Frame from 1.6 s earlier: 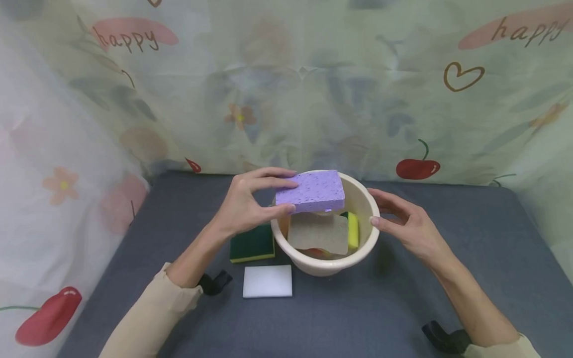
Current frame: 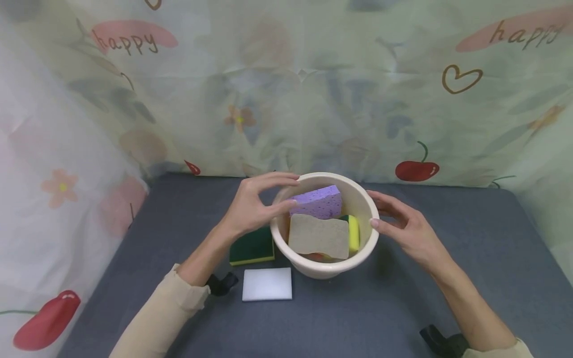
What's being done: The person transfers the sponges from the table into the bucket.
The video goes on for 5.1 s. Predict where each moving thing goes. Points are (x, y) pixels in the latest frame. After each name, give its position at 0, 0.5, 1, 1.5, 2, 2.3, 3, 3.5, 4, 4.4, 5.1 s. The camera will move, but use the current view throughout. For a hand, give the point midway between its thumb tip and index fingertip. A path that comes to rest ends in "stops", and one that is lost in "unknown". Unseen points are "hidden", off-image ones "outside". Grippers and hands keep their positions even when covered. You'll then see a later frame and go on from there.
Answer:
green and yellow scouring sponge: (252, 247) (252, 247) (252, 247) (252, 247) (252, 247) (252, 248) (253, 246) (247, 240) (241, 228) (238, 211) (257, 192)
left hand: (297, 194) (276, 196) (261, 209) (254, 227) (254, 239) (253, 242) (253, 241) (245, 233) (234, 216) (229, 202) (243, 195)

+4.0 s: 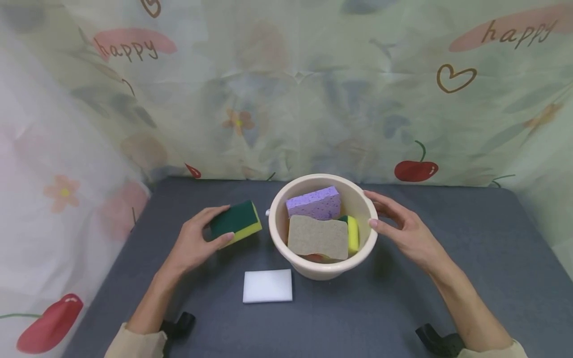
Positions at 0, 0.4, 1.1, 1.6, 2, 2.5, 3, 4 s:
green and yellow scouring sponge: (235, 224) (232, 207) (247, 194) (268, 195) (289, 195) (311, 195) (325, 195) (327, 209)
left hand: (234, 218) (229, 204) (242, 197) (263, 196) (284, 196) (307, 197) (320, 198) (320, 200)

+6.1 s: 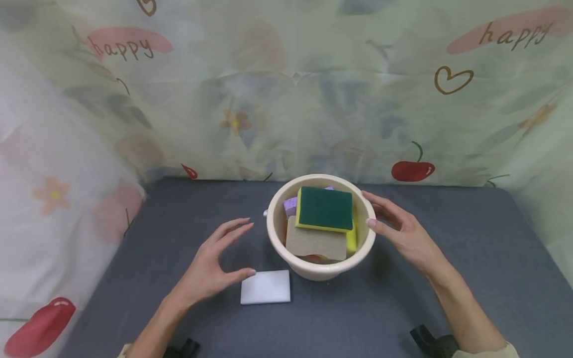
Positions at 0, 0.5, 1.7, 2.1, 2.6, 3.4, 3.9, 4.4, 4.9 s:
white sponge: (265, 287) (265, 287) (266, 286) (266, 287) (264, 292) (268, 287) (294, 259) (304, 243) (310, 239)
left hand: (256, 248) (260, 274) (264, 284) (263, 285) (259, 286) (259, 280) (283, 256) (295, 244) (301, 240)

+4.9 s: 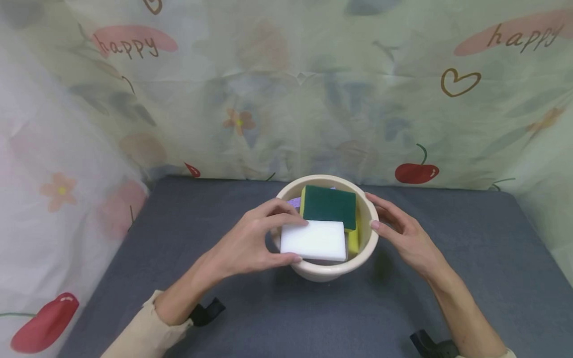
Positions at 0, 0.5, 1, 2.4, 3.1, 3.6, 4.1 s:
left hand: (304, 241) (309, 240) (312, 244) (303, 240) (300, 235) (301, 232) (295, 228)

